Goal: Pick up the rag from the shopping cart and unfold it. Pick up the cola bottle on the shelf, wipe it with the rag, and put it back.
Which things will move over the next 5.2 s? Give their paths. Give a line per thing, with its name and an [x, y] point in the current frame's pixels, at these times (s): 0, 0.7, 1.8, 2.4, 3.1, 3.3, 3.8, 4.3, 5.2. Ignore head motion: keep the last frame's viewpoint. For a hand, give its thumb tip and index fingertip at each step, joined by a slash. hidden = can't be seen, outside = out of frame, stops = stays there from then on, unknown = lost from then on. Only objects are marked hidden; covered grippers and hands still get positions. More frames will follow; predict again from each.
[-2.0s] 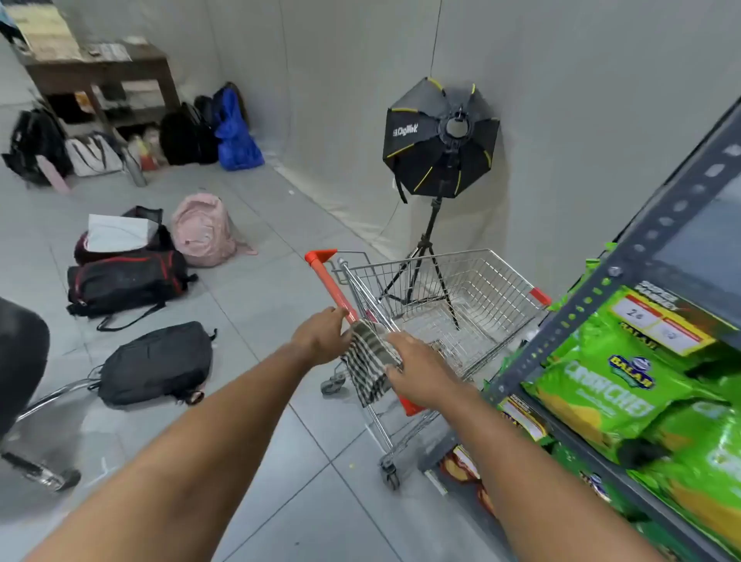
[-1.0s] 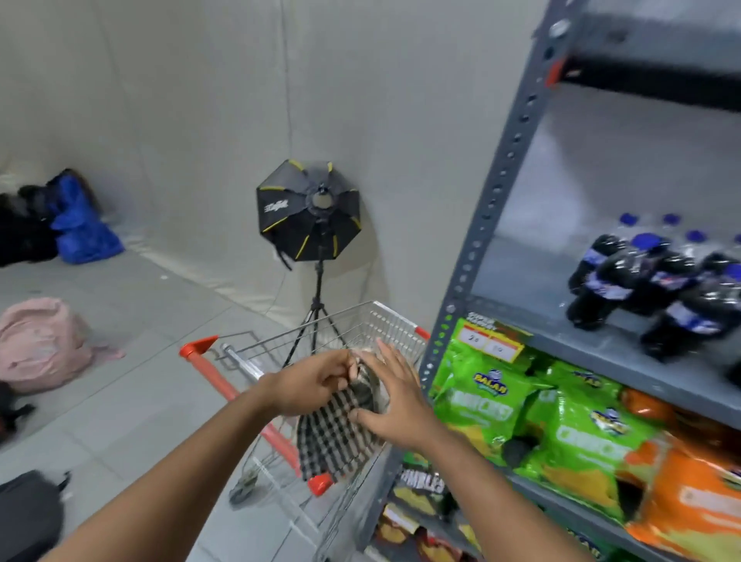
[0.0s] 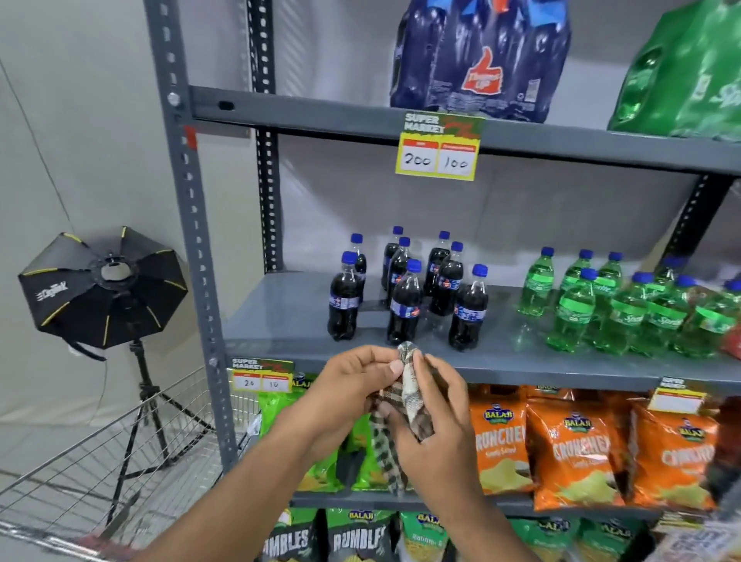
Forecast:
checkered rag: [396, 411] [490, 406] [507, 397] [469, 288] [462, 351] [463, 303] [456, 354] [503, 330] [477, 337]
small cola bottle with blue cap: [405, 306] [405, 306] [425, 293] [439, 317] [438, 307] [442, 315] [424, 297] [440, 308] [437, 316]
left hand: [402, 367]/[408, 366] [414, 270]/[411, 263] [438, 230]/[453, 245] [472, 245]/[475, 268] [454, 240]/[466, 254] [461, 244]/[475, 258] [431, 229]/[448, 241] [452, 251]/[465, 261] [449, 261]/[464, 267]
right hand: [391, 411]/[417, 354] [479, 389]/[488, 342] [506, 372]/[511, 340] [490, 298]/[464, 256] [484, 381]/[435, 354] [489, 310]/[459, 279] [477, 386]/[432, 357] [456, 347]/[434, 337] [461, 353]/[430, 328]

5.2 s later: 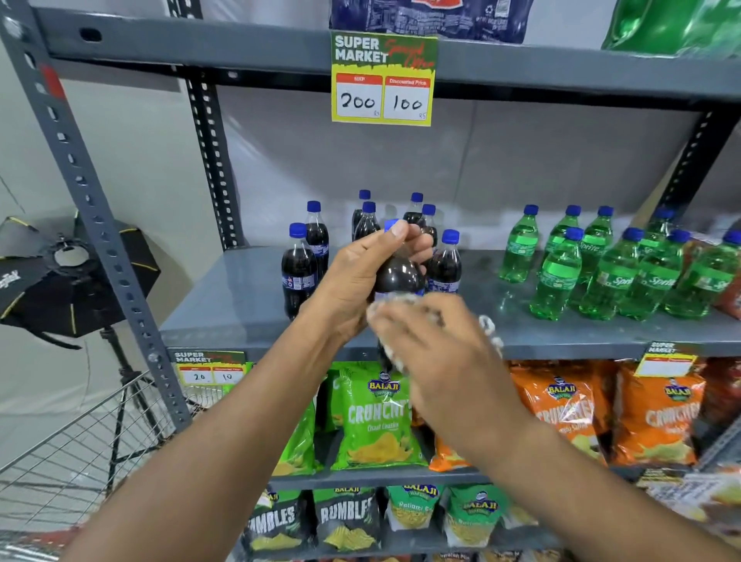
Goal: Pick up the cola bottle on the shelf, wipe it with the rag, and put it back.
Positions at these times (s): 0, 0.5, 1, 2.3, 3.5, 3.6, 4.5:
checkered rag: [434, 322] [421, 405] [408, 362] [408, 435] [449, 373] [432, 342] [467, 432]
small cola bottle with blue cap: [397, 294] [385, 288] [387, 287] [394, 278] [392, 310] [393, 312] [382, 266]
left hand: [404, 230]/[422, 236] [383, 215]/[403, 222] [375, 207]/[404, 218] [370, 194]/[397, 210] [392, 231]/[410, 241] [395, 232]/[418, 244] [389, 212]/[406, 216]
right hand: [414, 342]/[379, 312] [445, 388]/[420, 338] [440, 382]/[406, 346] [443, 388]/[448, 357] [450, 350]/[449, 306] [450, 342]/[432, 289] [488, 425]/[456, 367]

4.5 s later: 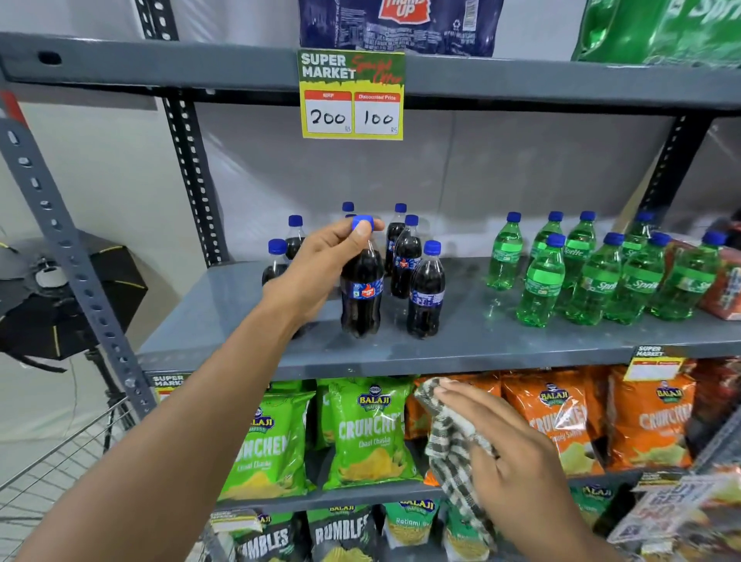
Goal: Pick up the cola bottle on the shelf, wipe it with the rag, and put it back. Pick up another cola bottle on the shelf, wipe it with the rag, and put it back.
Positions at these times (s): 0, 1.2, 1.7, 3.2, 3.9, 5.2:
checkered rag: [452, 452] [495, 406] [526, 420] [470, 309] [512, 339] [469, 394]
small cola bottle with blue cap: [426, 291] [426, 291] [434, 291] [466, 324] [447, 309] [430, 291]
left hand: [367, 227]/[385, 230] [441, 246]/[426, 214] [442, 249]/[443, 244] [485, 240]/[482, 262] [444, 226]/[457, 242] [407, 206]/[435, 223]
right hand: [475, 443]/[438, 385] [511, 397]/[480, 345] [541, 410]/[518, 354] [521, 320]/[456, 293] [541, 308]/[488, 274] [482, 341]/[470, 311]

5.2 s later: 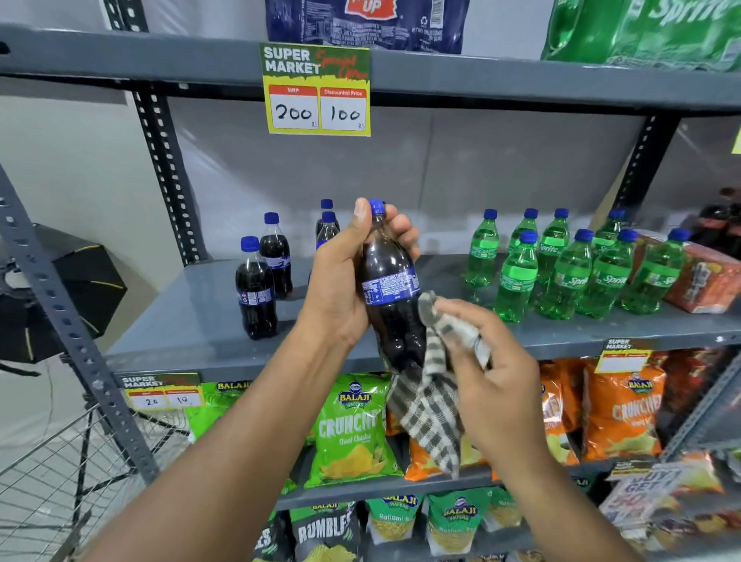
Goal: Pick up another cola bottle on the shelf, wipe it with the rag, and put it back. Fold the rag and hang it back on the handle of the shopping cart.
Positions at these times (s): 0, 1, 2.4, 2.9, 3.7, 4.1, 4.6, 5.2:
checkered rag: [433, 388] [415, 310] [420, 311] [403, 350] [468, 429] [513, 430] [511, 425] [510, 413]
small cola bottle with blue cap: [390, 286] [403, 315] [387, 346] [387, 325] [403, 274] [401, 284] stops
left hand: [373, 202]/[400, 219] [406, 226]/[428, 243] [393, 260]/[418, 276] [382, 246]/[408, 261] [402, 209]/[420, 219] [403, 236]/[418, 241] [397, 242]/[415, 247] [410, 234]/[392, 211]
right hand: [447, 336]/[433, 306] [450, 305]/[414, 265] [405, 332]/[378, 305] [422, 386]/[378, 351] [497, 429]/[449, 395] [548, 426]/[503, 374] [541, 424]/[500, 372] [537, 409]/[499, 358]

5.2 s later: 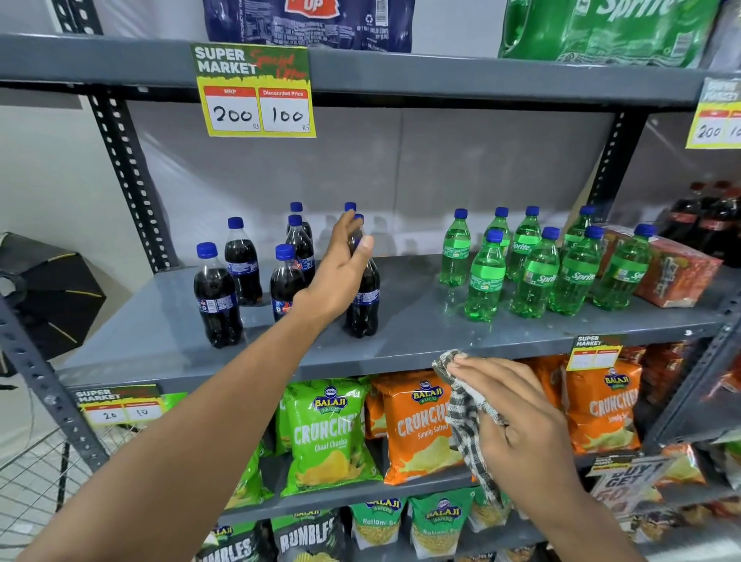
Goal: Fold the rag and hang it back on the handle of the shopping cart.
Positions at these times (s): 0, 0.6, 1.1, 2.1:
checkered rag: [465, 417] [387, 425] outside outside
left hand: [369, 236]/[353, 213] [387, 397]/[369, 350] [154, 553]/[158, 522] outside
right hand: [494, 412]/[453, 361] [389, 401]/[359, 363] [230, 459]/[207, 459] outside

